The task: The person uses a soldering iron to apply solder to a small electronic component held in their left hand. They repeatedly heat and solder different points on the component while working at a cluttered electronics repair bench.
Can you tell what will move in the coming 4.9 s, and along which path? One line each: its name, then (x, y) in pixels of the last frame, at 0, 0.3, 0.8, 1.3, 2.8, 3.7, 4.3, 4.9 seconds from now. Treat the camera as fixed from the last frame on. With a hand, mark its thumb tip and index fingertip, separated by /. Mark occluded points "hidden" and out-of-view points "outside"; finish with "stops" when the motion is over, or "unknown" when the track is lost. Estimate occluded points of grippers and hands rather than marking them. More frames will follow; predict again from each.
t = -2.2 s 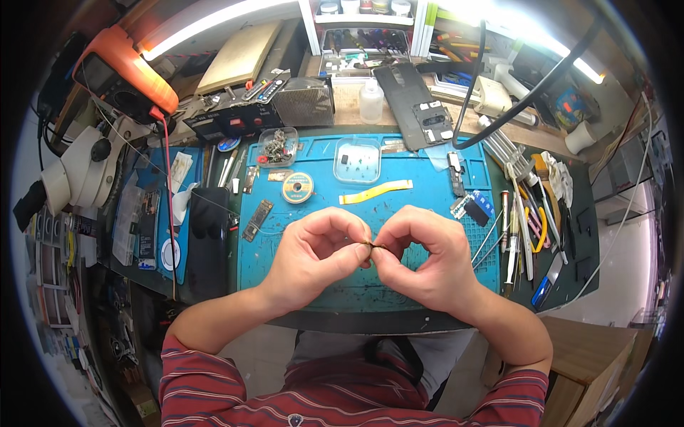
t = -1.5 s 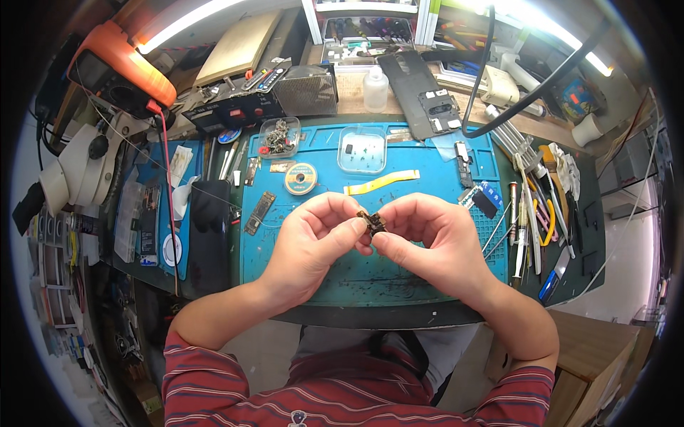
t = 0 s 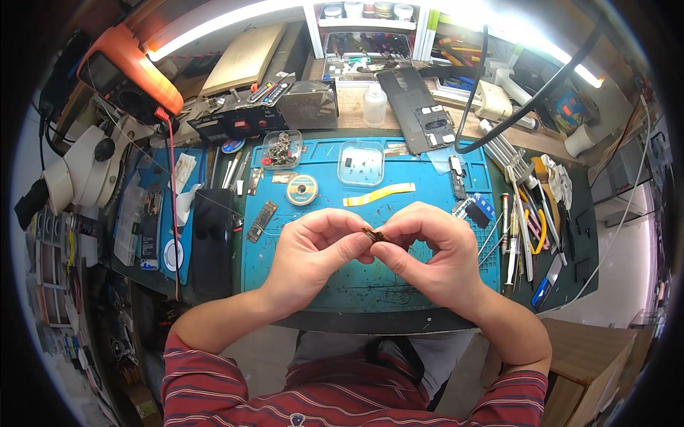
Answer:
left hand: (361, 240)/(366, 231) (359, 239)/(367, 230) (360, 241)/(366, 231) (359, 241)/(365, 231) (359, 235)/(360, 222) (361, 238)/(360, 226) (361, 246)/(362, 233) (362, 256)/(362, 240)

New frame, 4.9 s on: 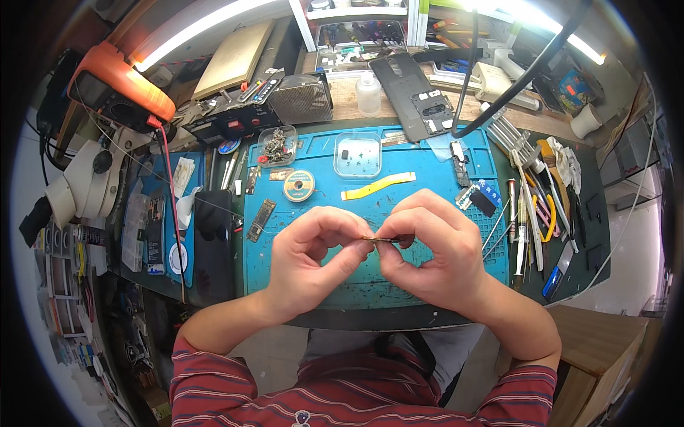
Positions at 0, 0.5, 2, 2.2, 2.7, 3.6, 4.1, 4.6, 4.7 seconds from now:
small black circuit board: (379, 240) (380, 240) (368, 232) (369, 232) (369, 233) (370, 226) (387, 232) (393, 251) (394, 250)
left hand: (362, 251)/(360, 235) (361, 252)/(359, 235) (354, 236)/(354, 224) (353, 236)/(353, 224) (355, 240)/(355, 228) (351, 226)/(351, 218) (379, 234)/(379, 228) (381, 252)/(379, 243) (380, 253)/(378, 244)
right hand: (389, 244)/(388, 234) (385, 246)/(386, 235) (383, 241)/(373, 224) (385, 240)/(374, 222) (386, 241)/(378, 224) (374, 56)/outside unknown

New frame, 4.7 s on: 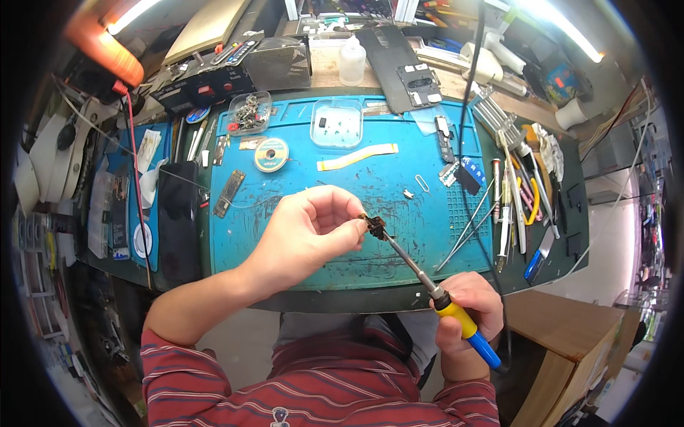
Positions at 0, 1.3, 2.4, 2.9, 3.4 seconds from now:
soldering iron with yellow and blue handle: (447, 306) (432, 299) stops
right hand: (434, 322)/(453, 294) (431, 307)/(441, 290) (433, 305)/(441, 289) stops

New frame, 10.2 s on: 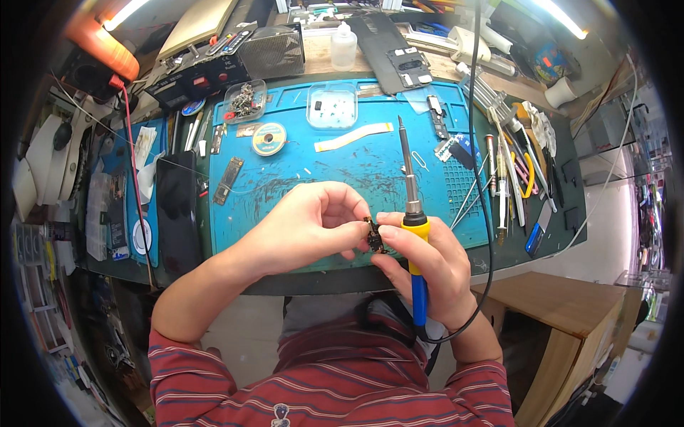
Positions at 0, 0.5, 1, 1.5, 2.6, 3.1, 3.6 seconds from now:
soldering iron with yellow and blue handle: (416, 225) (406, 209) (406, 215) (443, 251) (454, 267) (450, 259) (448, 256)
left hand: (365, 229)/(366, 223) (334, 194)/(336, 186) (326, 256)/(345, 232) (321, 260)/(353, 237) (330, 257)/(352, 240) stops
right hand: (382, 258)/(382, 230) (382, 253)/(382, 210) (385, 259)/(383, 215) (425, 302)/(435, 232) (441, 283)/(453, 257) (450, 258)/(452, 243) (450, 252)/(450, 243)

